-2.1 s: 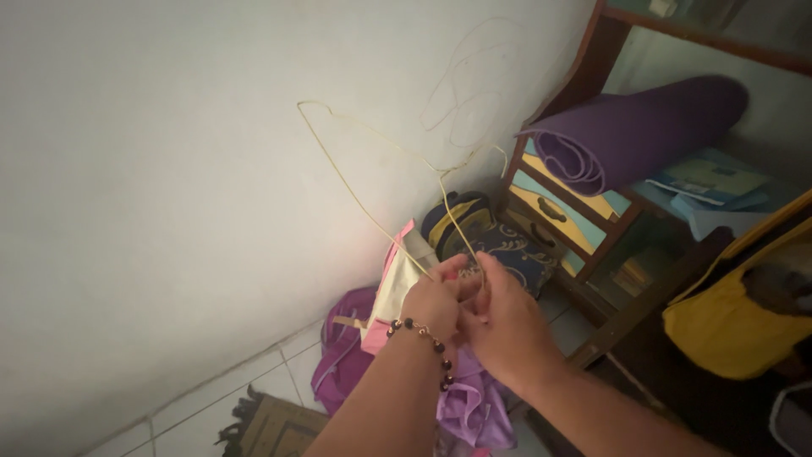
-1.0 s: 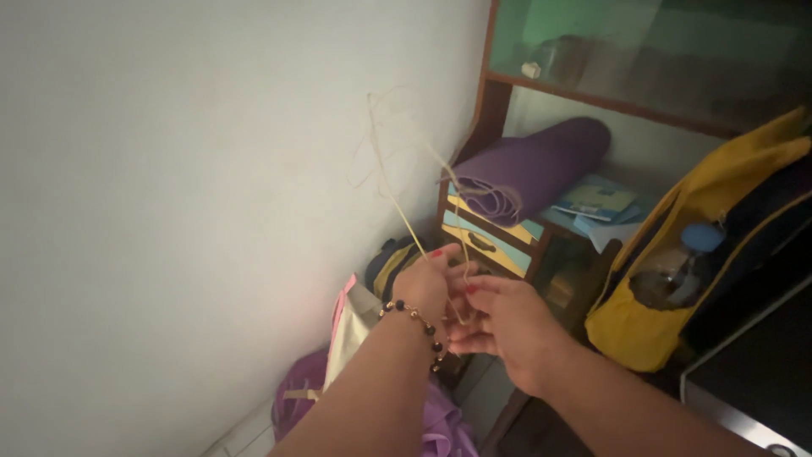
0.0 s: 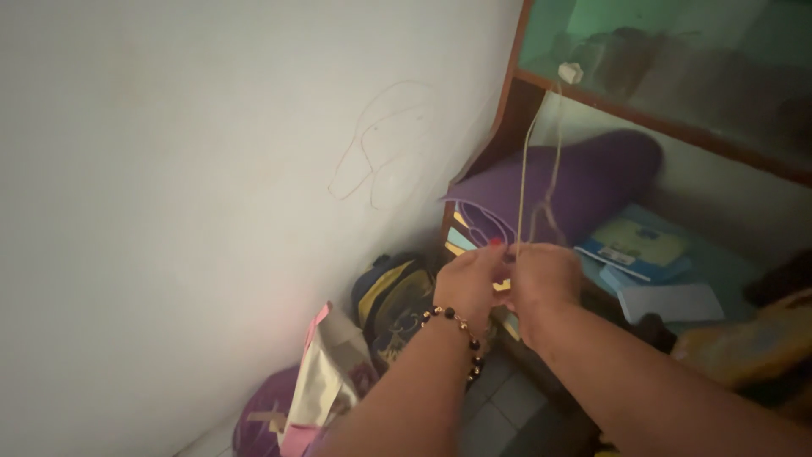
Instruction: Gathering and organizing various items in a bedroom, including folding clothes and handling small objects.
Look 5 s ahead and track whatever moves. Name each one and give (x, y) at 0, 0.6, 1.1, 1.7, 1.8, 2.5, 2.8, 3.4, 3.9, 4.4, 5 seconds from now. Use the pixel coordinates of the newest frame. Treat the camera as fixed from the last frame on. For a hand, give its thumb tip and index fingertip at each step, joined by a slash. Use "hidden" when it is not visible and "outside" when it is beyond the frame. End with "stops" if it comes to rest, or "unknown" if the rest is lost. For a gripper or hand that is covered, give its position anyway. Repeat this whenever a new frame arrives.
yellow wire clothes hanger: (540, 197) (590, 199) (602, 189) (598, 197) (621, 203) (621, 203) (621, 203) hidden hidden hidden hidden
left hand: (500, 247)/(509, 249) (512, 265)/(512, 257) (521, 248)/(522, 241) (514, 250)/(514, 244) (514, 252)/(514, 244) (471, 245)/(480, 240) (384, 246)/(401, 258) outside/(34, 452) outside outside outside
right hand: (520, 254)/(501, 249) (555, 238)/(550, 250) (582, 229)/(591, 242) (581, 187)/(586, 191) (565, 202)/(573, 204) (478, 225)/(486, 215) (368, 260)/(387, 256) (74, 443)/(123, 343) outside/(16, 368) outside/(127, 367) outside

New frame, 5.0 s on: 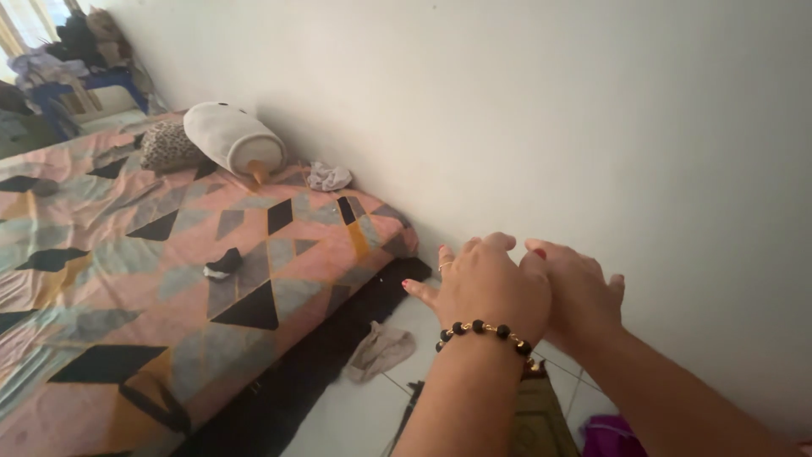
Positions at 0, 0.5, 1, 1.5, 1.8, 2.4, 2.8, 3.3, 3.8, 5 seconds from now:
left hand: (525, 257)/(505, 243) (347, 189)/(345, 190) (280, 158)/(282, 163) (311, 142)/(305, 149) (323, 140)/(316, 141) (344, 140)/(336, 146) (353, 148)/(344, 150) (353, 164)/(350, 170) (348, 176)/(337, 180) (346, 179)/(335, 182)
right hand: (507, 288)/(531, 244) (366, 224)/(393, 211) (307, 189)/(324, 170) (323, 169)/(336, 166) (337, 159)/(347, 150) (354, 153)/(362, 144) (361, 155)/(367, 147) (371, 177)/(372, 167) (357, 191)/(358, 183) (362, 214)/(359, 212)

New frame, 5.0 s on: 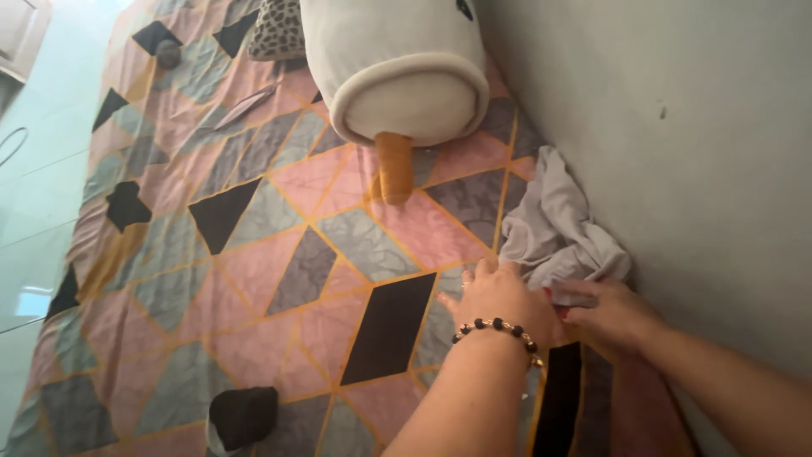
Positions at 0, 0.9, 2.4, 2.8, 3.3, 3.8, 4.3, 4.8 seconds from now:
crumpled pale pink garment: (560, 231) (562, 224) (468, 184) (394, 194) (321, 179) (286, 127) (166, 31) hidden
left hand: (542, 295)/(511, 274) (530, 287)/(506, 266) (435, 175)/(445, 161) (362, 189)/(395, 180) (336, 207)/(372, 184) (317, 159)/(335, 153) (274, 117)/(318, 105) unknown
right hand: (565, 315)/(560, 289) (584, 297)/(581, 268) (476, 256)/(475, 194) (456, 216)/(458, 206) (380, 211)/(368, 188) (316, 128)/(346, 130) outside/(315, 16) unknown

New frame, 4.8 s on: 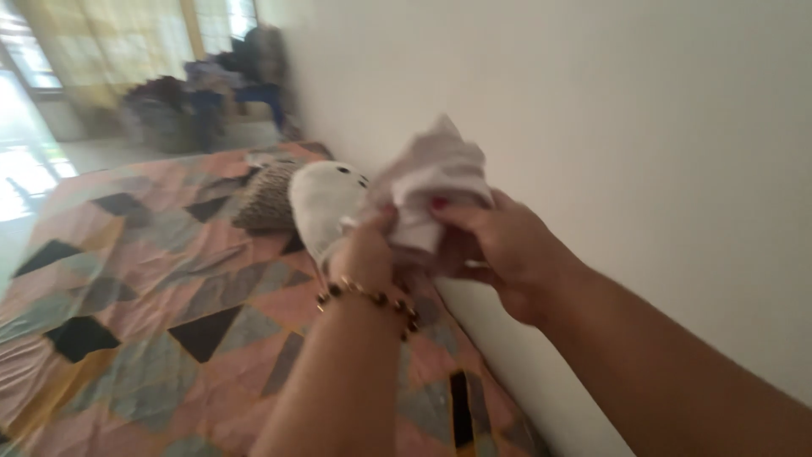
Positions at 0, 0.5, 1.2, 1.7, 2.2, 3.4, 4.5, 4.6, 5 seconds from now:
crumpled pale pink garment: (431, 193) (513, 212) outside hidden hidden hidden hidden hidden hidden
left hand: (386, 205)/(392, 219) (485, 219)/(502, 233) outside outside unknown
right hand: (437, 198)/(439, 201) (556, 215)/(538, 210) outside unknown

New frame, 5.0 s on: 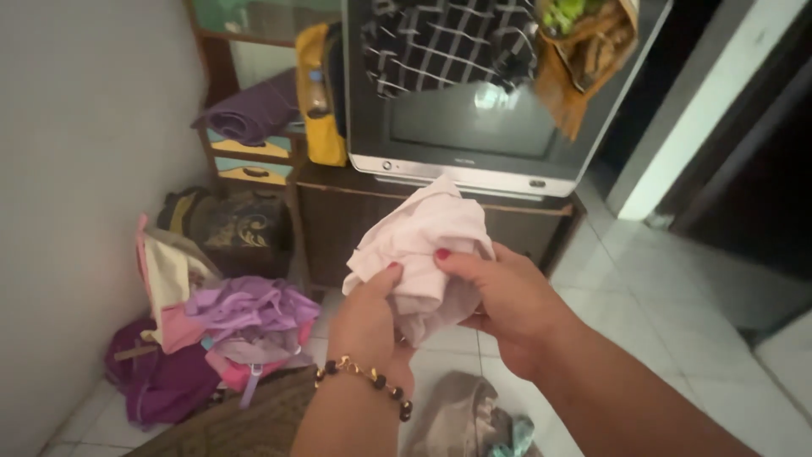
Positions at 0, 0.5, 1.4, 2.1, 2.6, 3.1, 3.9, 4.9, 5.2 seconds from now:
crumpled pale pink garment: (422, 256) (469, 254) (476, 279) (498, 355) (498, 355) (498, 355) hidden hidden hidden
left hand: (391, 262)/(399, 256) (437, 262)/(438, 255) (440, 290)/(438, 305) (442, 273)/(436, 290) (414, 296)/(416, 290) (282, 361)/(283, 359) unknown
right hand: (441, 248)/(437, 242) (481, 251)/(475, 249) (483, 273)/(477, 272) (473, 288)/(473, 287) (443, 290)/(439, 288) (307, 367)/(295, 374) unknown

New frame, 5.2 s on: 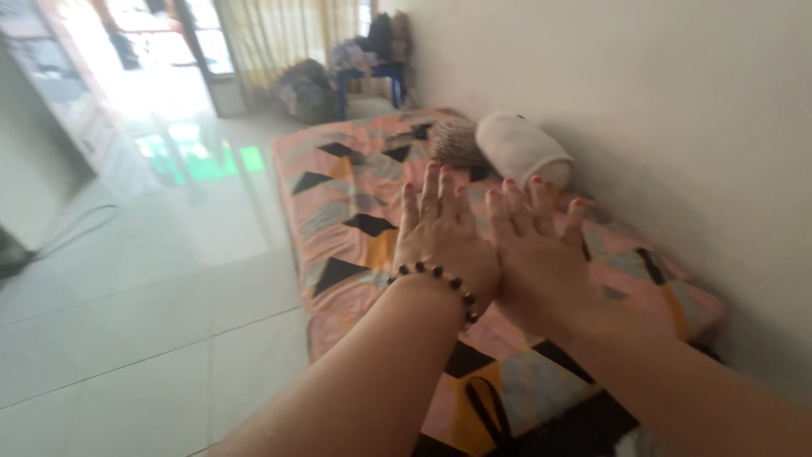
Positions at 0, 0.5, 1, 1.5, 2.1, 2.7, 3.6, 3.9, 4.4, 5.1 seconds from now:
left hand: (484, 234)/(456, 176) (333, 220)/(315, 168) (247, 207)/(244, 162) (262, 186)/(262, 148) (281, 123)/(277, 97) (272, 86)/(274, 70) (292, 68)/(293, 56) (303, 58)/(308, 49) (314, 67)/(322, 59) (334, 91)/(346, 85)
right hand: (489, 260)/(501, 193) (352, 241)/(346, 166) (276, 227)/(272, 167) (285, 202)/(281, 151) (295, 140)/(292, 102) (279, 107)/(283, 74) (303, 83)/(303, 58) (308, 77)/(315, 51) (320, 81)/(329, 62) (334, 101)/(352, 89)

